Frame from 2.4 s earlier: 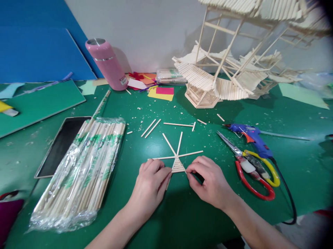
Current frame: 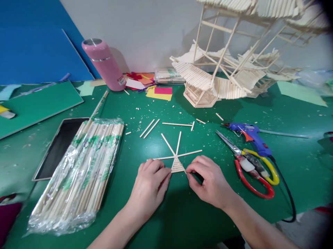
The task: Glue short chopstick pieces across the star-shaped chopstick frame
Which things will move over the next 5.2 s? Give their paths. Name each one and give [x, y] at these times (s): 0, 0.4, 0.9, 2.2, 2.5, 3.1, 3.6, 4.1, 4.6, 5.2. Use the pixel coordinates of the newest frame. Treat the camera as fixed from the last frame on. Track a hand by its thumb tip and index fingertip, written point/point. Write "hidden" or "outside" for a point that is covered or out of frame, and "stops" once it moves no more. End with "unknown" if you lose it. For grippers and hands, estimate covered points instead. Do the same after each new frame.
star-shaped chopstick frame: [176, 157] [176, 157] [176, 158] [173, 163] stops
red and yellow scissors: [243, 161] [243, 161] [243, 161] [239, 165] [214, 182] [206, 187] [207, 190] [210, 195] [213, 196] [210, 192]
short chopstick piece: [178, 172] [178, 171] [178, 172] [176, 151] [168, 150] [177, 158] [180, 159] [183, 166] [185, 173] [184, 164]
left hand: [170, 173]/[173, 175] [169, 173]/[173, 175] [170, 173]/[173, 175] [172, 160]/[171, 167] [164, 160]/[165, 166] [171, 170]/[170, 168] [172, 170]/[172, 173] [176, 175]/[178, 178] [178, 183]/[176, 187] [179, 174]/[179, 175]
right hand: [192, 175]/[188, 176] [192, 174]/[188, 175] [192, 174]/[187, 176] [236, 175]/[235, 155] [211, 197]/[212, 165] [203, 201]/[203, 169] [202, 203]/[202, 172] [204, 200]/[207, 195] [207, 199]/[207, 191] [206, 198]/[206, 191]

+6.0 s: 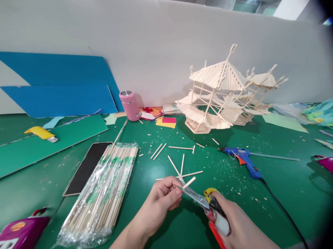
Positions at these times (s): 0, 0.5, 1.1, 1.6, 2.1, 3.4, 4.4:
red and yellow scissors: [215, 214] [216, 215] [215, 212] [215, 213] [216, 214] [230, 180] [231, 182]
short chopstick piece: [189, 183] [190, 185] [189, 179] [190, 180] [190, 180] [199, 191] [185, 185]
left hand: [183, 188]/[184, 196] [183, 192]/[183, 196] [184, 187]/[185, 192] [183, 186]/[183, 196] [184, 187]/[184, 193] [190, 197]/[194, 198] [179, 189]/[181, 191]
right hand: [208, 218]/[209, 212] [209, 216]/[211, 214] [209, 217]/[212, 215] [207, 217]/[213, 215] [208, 219]/[213, 216] [227, 195]/[221, 178] [188, 187]/[188, 196]

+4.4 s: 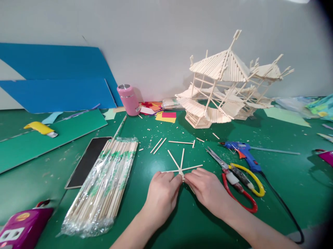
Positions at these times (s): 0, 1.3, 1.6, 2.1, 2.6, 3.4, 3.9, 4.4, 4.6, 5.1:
blue hot glue gun: [244, 151] [244, 151] [244, 151] [244, 151] [244, 151] [244, 150] [250, 153] [224, 177] [226, 180] [221, 182]
short chopstick piece: [185, 178] [193, 180] [192, 181] [189, 181] [185, 175] [206, 221] [207, 223] [204, 226] [204, 225] hidden
left hand: [179, 182]/[181, 184] [175, 172]/[178, 171] [194, 184]/[199, 189] [189, 185]/[195, 185] [183, 178]/[187, 180] [200, 218]/[197, 218] [203, 218]/[204, 213] [201, 224]/[202, 214] [201, 223]/[199, 220] [200, 221]/[200, 214]
right hand: [187, 180]/[187, 188] [195, 176]/[188, 179] [195, 182]/[187, 180] [193, 179]/[188, 183] [205, 167]/[201, 164] [247, 161]/[249, 154] [250, 162]/[249, 159] [226, 196]/[225, 195] [227, 200]/[233, 205] [221, 200]/[218, 194]

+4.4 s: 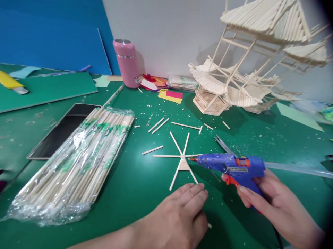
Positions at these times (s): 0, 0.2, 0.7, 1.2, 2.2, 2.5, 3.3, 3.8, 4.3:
blue hot glue gun: [237, 169] [237, 173] [232, 175] [229, 178] [227, 179] [229, 179] [235, 179] stops
left hand: [207, 224]/[206, 210] [207, 223]/[201, 216] [205, 220]/[203, 209] stops
right hand: [241, 192]/[238, 191] [238, 197]/[245, 204] [233, 197]/[228, 189] [233, 204]/[228, 199] [230, 200]/[219, 178] [232, 202]/[221, 179] [237, 203]/[228, 178] stops

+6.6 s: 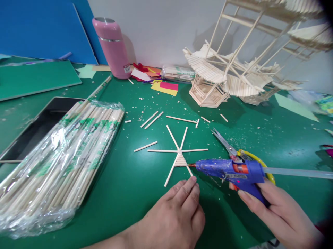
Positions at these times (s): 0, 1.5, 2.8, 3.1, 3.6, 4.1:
blue hot glue gun: [239, 173] [239, 173] [255, 136] [259, 136] stops
short chopstick piece: hidden hidden [205, 207] [191, 184] [184, 173] [181, 168]
left hand: [203, 224]/[201, 208] [203, 220]/[200, 208] [197, 210]/[198, 207] [183, 191]/[189, 187] [180, 179]/[187, 174] [174, 177]/[169, 183]
right hand: [239, 196]/[230, 178] [241, 197]/[230, 175] [260, 144]/[257, 141] [241, 153]/[239, 145] [191, 176]/[185, 175] [191, 169]/[186, 169]

